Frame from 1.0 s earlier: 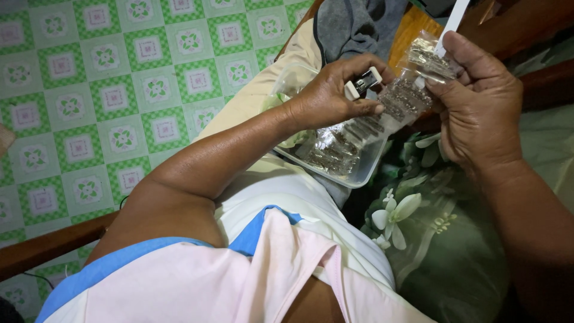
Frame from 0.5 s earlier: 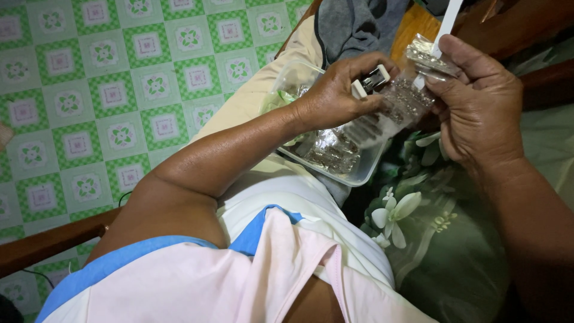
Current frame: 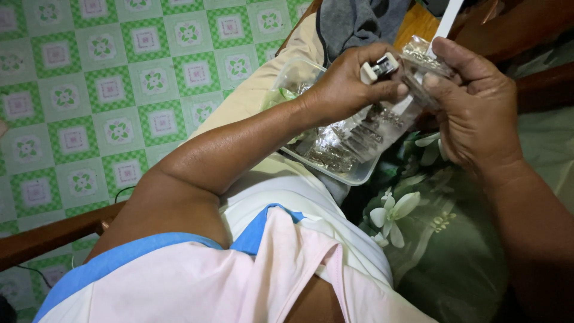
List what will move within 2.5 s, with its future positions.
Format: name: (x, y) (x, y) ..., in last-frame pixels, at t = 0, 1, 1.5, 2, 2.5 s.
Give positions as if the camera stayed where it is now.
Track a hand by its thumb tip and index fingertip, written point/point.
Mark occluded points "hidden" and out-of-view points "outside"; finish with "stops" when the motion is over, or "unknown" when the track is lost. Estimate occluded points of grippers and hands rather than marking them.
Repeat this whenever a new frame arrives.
small white stapler: (379, 69) (362, 32) (362, 32) (370, 43) (371, 76)
strip of clear packets with dark seeds: (410, 94) (392, 78) (392, 78) (408, 83) (430, 81)
left hand: (409, 90)/(400, 78) (399, 39)/(393, 34) (398, 39)/(391, 44) (407, 45)/(403, 52) (390, 118)/(401, 72)
right hand: (423, 79)/(438, 45) (395, 108)/(407, 56) (395, 109)/(400, 61) (419, 80)/(422, 59) (451, 59)/(460, 42)

